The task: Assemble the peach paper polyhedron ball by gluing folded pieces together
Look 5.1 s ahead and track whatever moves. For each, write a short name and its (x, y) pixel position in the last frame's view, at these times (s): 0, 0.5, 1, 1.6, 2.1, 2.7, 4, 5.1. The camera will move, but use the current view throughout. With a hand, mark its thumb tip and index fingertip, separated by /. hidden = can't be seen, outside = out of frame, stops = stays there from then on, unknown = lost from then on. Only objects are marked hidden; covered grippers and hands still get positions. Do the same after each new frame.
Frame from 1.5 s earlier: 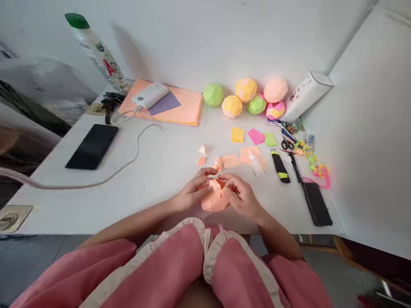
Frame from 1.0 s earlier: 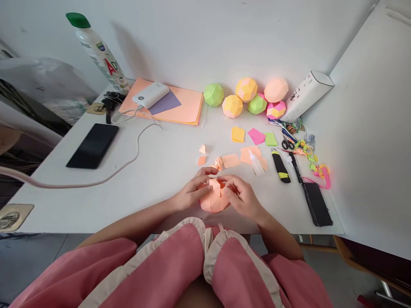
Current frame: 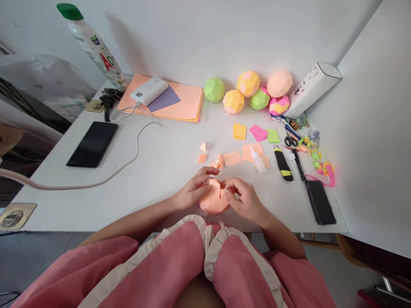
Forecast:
left hand: (212, 185)/(217, 189) (211, 185)/(221, 186) (211, 185)/(221, 188) (211, 185)/(216, 191) (212, 185)/(217, 191) (213, 186)/(217, 191) (214, 187)/(218, 192) (218, 194)/(220, 202)

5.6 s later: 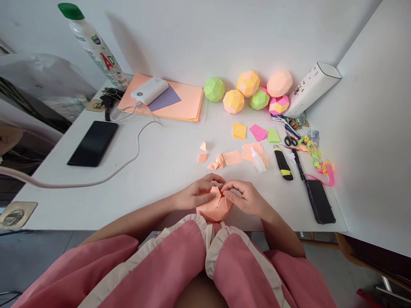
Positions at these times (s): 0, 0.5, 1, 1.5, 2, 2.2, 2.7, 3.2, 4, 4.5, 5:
unfinished peach paper polyhedron ball: (215, 204) (213, 207) (212, 208) (217, 184) (216, 185) (216, 186) (215, 188) (215, 190) (215, 184) (216, 188) (216, 191)
left hand: (218, 194)/(220, 201) (218, 195)/(219, 205) (219, 196)/(218, 205) (212, 181)/(212, 164) (220, 202)/(219, 165) (218, 202)/(220, 167) (216, 202)/(221, 168) (216, 197)/(220, 170) (220, 192)/(220, 168) (218, 196)/(223, 172) (216, 193)/(222, 168)
right hand: (225, 192)/(222, 195) (221, 205)/(227, 207) (220, 206)/(226, 208) (227, 183)/(230, 189) (224, 185)/(228, 191) (224, 185)/(228, 192) (221, 186)/(229, 193) (220, 187)/(229, 194) (218, 185)/(220, 192) (226, 178)/(228, 181) (223, 181)/(226, 191)

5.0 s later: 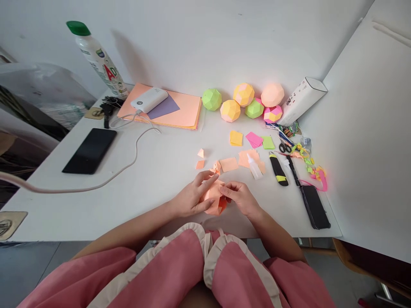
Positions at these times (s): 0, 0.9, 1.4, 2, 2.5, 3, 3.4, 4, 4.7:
left hand: (213, 199)/(219, 175) (215, 202)/(222, 180) (215, 202)/(222, 178) (214, 199)/(221, 179) (214, 198)/(221, 180) (215, 198)/(222, 180) (219, 209)/(221, 177) (220, 208)/(222, 178) (222, 210)/(224, 182)
right hand: (220, 187)/(224, 197) (219, 189)/(223, 198) (219, 187)/(222, 197) (218, 192)/(221, 201) (216, 192)/(217, 201) (215, 191)/(217, 201) (215, 191)/(220, 200) (215, 190)/(217, 198) (213, 193)/(214, 197)

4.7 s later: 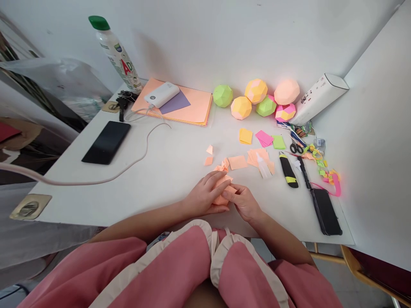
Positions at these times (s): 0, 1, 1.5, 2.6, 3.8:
left hand: (230, 208)/(233, 181) (226, 201)/(226, 172) (226, 204)/(224, 169) (228, 203)/(229, 175) (228, 203)/(228, 173)
right hand: (222, 190)/(222, 195) (235, 179)/(230, 185) (225, 190)/(229, 178) (223, 191)/(229, 180) (229, 185)/(230, 179)

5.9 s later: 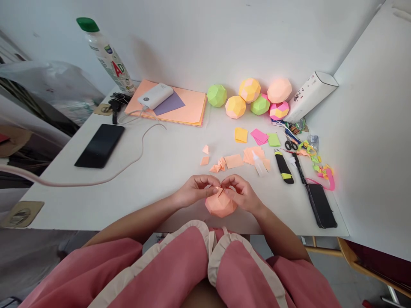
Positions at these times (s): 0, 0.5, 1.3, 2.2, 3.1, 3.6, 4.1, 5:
unfinished peach paper polyhedron ball: (220, 202) (222, 196) (221, 196) (218, 195) (216, 195) (217, 195) (218, 196) (222, 178)
left hand: (219, 190)/(219, 190) (217, 188)/(216, 191) (214, 189)/(213, 192) (211, 189)/(208, 191) (217, 193)/(209, 186) (219, 195)/(210, 188) (220, 196)/(210, 189) (216, 179)/(217, 162)
right hand: (225, 190)/(224, 186) (232, 184)/(231, 183) (236, 175)/(234, 179) (236, 174)/(235, 177) (221, 196)/(223, 198) (221, 195)/(224, 198) (221, 198)/(222, 202) (230, 183)/(225, 185)

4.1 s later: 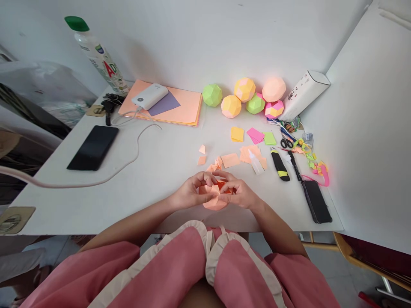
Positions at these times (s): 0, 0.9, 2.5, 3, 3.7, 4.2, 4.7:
unfinished peach paper polyhedron ball: (215, 195) (218, 176) (216, 179) (216, 179) (216, 181) (216, 180) (211, 185)
left hand: (217, 195)/(207, 188) (212, 178)/(213, 161) (220, 198)/(215, 165) (219, 194)/(216, 165) (216, 189)/(216, 166) (217, 189)/(217, 166) (201, 174)/(216, 165)
right hand: (218, 197)/(220, 200) (226, 181)/(221, 183) (219, 186)/(214, 189) (219, 185)/(214, 190) (219, 186)/(210, 187) (218, 186)/(213, 190) (243, 181)/(232, 186)

